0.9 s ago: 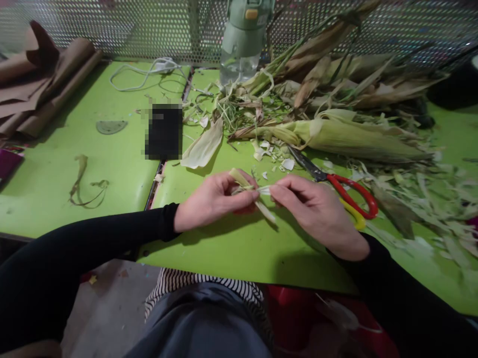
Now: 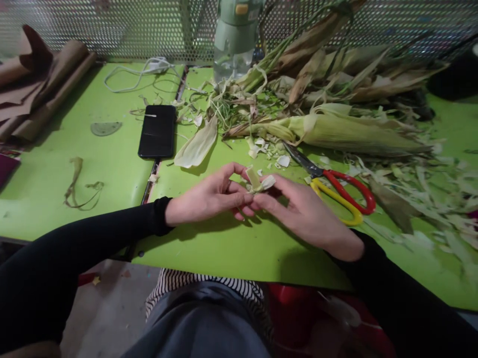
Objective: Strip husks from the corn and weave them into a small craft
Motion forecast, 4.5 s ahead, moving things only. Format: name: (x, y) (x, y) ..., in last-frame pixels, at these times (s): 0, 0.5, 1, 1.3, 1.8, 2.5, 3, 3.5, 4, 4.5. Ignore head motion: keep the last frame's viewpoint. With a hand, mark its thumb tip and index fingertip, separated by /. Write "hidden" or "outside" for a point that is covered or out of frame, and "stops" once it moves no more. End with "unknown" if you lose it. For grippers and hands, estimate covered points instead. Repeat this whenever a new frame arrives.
small knotted corn husk craft: (258, 187) (262, 194) (267, 200) (260, 196) (252, 187) (248, 201) (248, 197) (247, 198) (250, 195) (261, 219)
left hand: (261, 198)/(250, 184) (257, 197)/(248, 198) (254, 212)/(239, 220) (252, 213)/(236, 215) (257, 200)/(243, 189) (254, 212)/(243, 209) (249, 203)/(247, 204) (262, 204)/(252, 197) (251, 193)/(257, 198) (269, 227)/(264, 233)
right hand: (251, 194)/(256, 194) (246, 201)/(247, 194) (254, 205)/(255, 208) (264, 187)/(261, 191) (258, 189)/(264, 208) (250, 200)/(264, 219) (254, 197)/(272, 216) (245, 208)/(253, 227) (269, 177)/(261, 172) (249, 199)/(257, 210)

